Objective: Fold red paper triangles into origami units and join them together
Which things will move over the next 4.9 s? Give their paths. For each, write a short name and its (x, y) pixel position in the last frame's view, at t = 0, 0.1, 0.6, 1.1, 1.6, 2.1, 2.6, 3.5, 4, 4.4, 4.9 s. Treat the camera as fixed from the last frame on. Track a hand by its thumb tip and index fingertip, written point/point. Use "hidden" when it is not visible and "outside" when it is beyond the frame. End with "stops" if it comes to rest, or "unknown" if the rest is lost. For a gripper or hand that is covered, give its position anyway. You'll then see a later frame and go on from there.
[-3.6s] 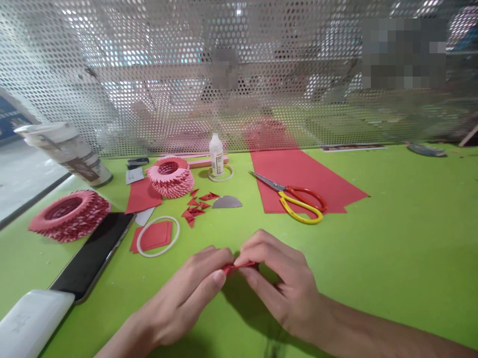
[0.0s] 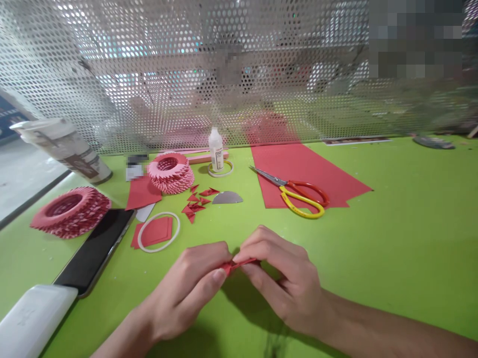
stack of joined red origami units: hidden (227, 268) (225, 264) (223, 265) (224, 266) (226, 269) (224, 269) (229, 266) (235, 274) (231, 262) (210, 243)
folded red paper triangle: (247, 263) (247, 262) (240, 264) (244, 265) (243, 268) (241, 268) (237, 274) (234, 262) hidden hidden hidden
folded red paper triangle: (196, 208) (196, 208) (196, 208) (196, 208) (196, 208) (196, 208) (196, 208) (196, 208) (196, 208) (209, 219) (236, 240)
right hand: (245, 264)/(231, 268) (244, 263)/(230, 268) (247, 261)/(228, 267) (247, 262)/(225, 261) (247, 262)/(224, 261) (249, 260)/(225, 259) (245, 266)/(220, 267) (238, 260)/(226, 266) (227, 223)/(220, 223) (200, 204)/(199, 209) (236, 235)/(238, 239)

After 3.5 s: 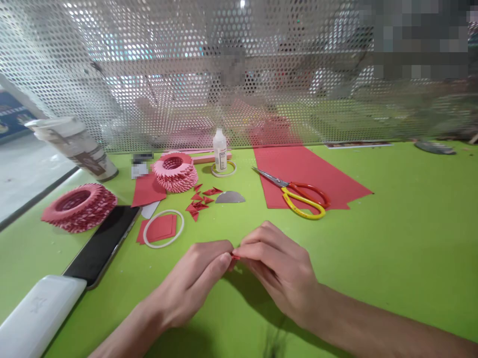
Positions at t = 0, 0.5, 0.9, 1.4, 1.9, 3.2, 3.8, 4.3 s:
stack of joined red origami units: (232, 262) (238, 270) (234, 258) (214, 240) (219, 266) (220, 266) stops
folded red paper triangle: (199, 206) (199, 206) (213, 217) (239, 237) (245, 257) (243, 263) stops
left hand: (231, 250)/(222, 278) (244, 269)/(240, 279) (236, 259)/(241, 263) (229, 248)/(229, 247) (231, 270)/(227, 283) (231, 270)/(225, 280) (230, 267)/(225, 280) (232, 264)/(221, 279)
right hand: (242, 256)/(230, 260) (230, 221)/(223, 221) (204, 203)/(202, 208) (240, 232)/(241, 236) (239, 263)/(243, 252) (240, 268)/(231, 271) stops

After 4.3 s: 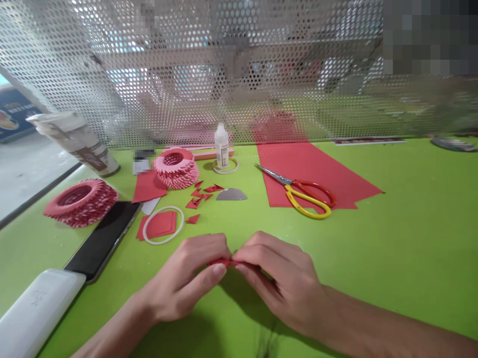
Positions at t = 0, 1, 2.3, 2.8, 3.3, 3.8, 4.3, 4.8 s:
stack of joined red origami units: (220, 263) (224, 265) (230, 250) (236, 265) (241, 281) (199, 248) (204, 247) (209, 255)
folded red paper triangle: (241, 263) (240, 266) (235, 254) hidden hidden hidden hidden hidden
folded red paper triangle: (193, 219) (193, 219) (193, 219) (193, 219) (193, 219) (224, 223) (231, 241) (229, 256)
left hand: (231, 264)/(220, 279) (234, 268)/(223, 283) (230, 246)/(223, 267) (233, 248)/(219, 266) (252, 295)/(238, 293) (205, 215)/(219, 246) (205, 249)/(215, 257) (209, 262)/(219, 267)
right hand: (240, 265)/(231, 270) (240, 267)/(237, 275) (243, 254)/(235, 258) (237, 254)/(231, 263) (204, 219)/(196, 215) (218, 224)/(222, 225) (228, 238)/(220, 244) (232, 253)/(220, 259)

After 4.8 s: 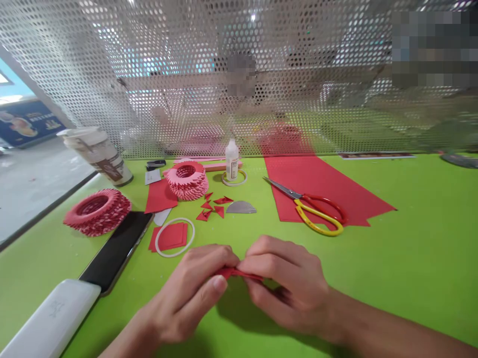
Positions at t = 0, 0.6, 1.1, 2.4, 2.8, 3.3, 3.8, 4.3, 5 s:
folded red paper triangle: (248, 275) (246, 281) (245, 274) (247, 274) (248, 280) (248, 283) (246, 279) (239, 266) hidden

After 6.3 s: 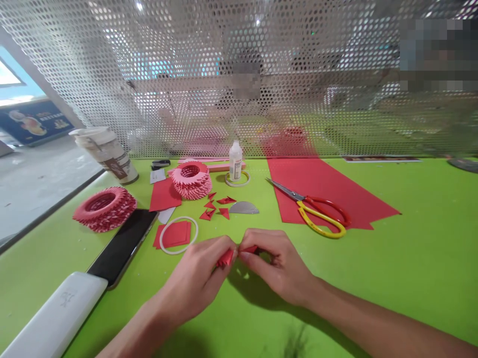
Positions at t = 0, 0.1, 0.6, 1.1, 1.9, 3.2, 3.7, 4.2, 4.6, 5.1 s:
stack of joined red origami units: (226, 259) (225, 260) (225, 258) (228, 256) (234, 266) (231, 262) (236, 266) stops
folded red paper triangle: (250, 250) (250, 252) (248, 248) (257, 250) (254, 264) (256, 256) (248, 269) (248, 269) (247, 269) (253, 254)
left hand: (229, 255)/(230, 270) (231, 255)/(231, 270) (229, 253)/(232, 264) (232, 262)/(233, 272) (242, 280)/(236, 284) (240, 269)/(233, 277) (238, 267)/(231, 278) (241, 266)/(230, 276) (242, 266)/(230, 278) (239, 262)/(229, 276)
right hand: (238, 254)/(241, 268) (237, 256)/(242, 268) (232, 253)/(240, 261) (252, 251)/(249, 254) (251, 263)/(246, 269) (250, 257)/(245, 260) (238, 258)/(248, 271) (237, 259)/(248, 271) (237, 261)/(249, 270) (240, 265)/(248, 267)

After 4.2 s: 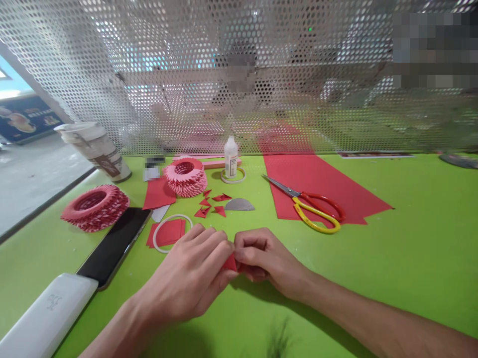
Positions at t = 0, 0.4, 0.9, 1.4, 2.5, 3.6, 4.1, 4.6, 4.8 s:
stack of joined red origami units: (230, 264) (230, 263) (230, 261) (220, 258) (226, 263) stops
folded red paper triangle: (242, 266) (241, 266) (246, 251) (252, 235) (240, 260) (242, 257) (241, 267) stops
left hand: (234, 264)/(224, 274) (235, 264)/(223, 275) (233, 259)/(222, 274) (226, 261)/(220, 278) (232, 265)/(228, 293) (228, 265)/(228, 286) (229, 266)/(228, 287) stops
right hand: (230, 257)/(242, 268) (231, 258)/(243, 267) (234, 263)/(242, 264) (248, 238)/(244, 230) (232, 265)/(233, 265) (245, 258)/(236, 261) (245, 268)/(233, 270) stops

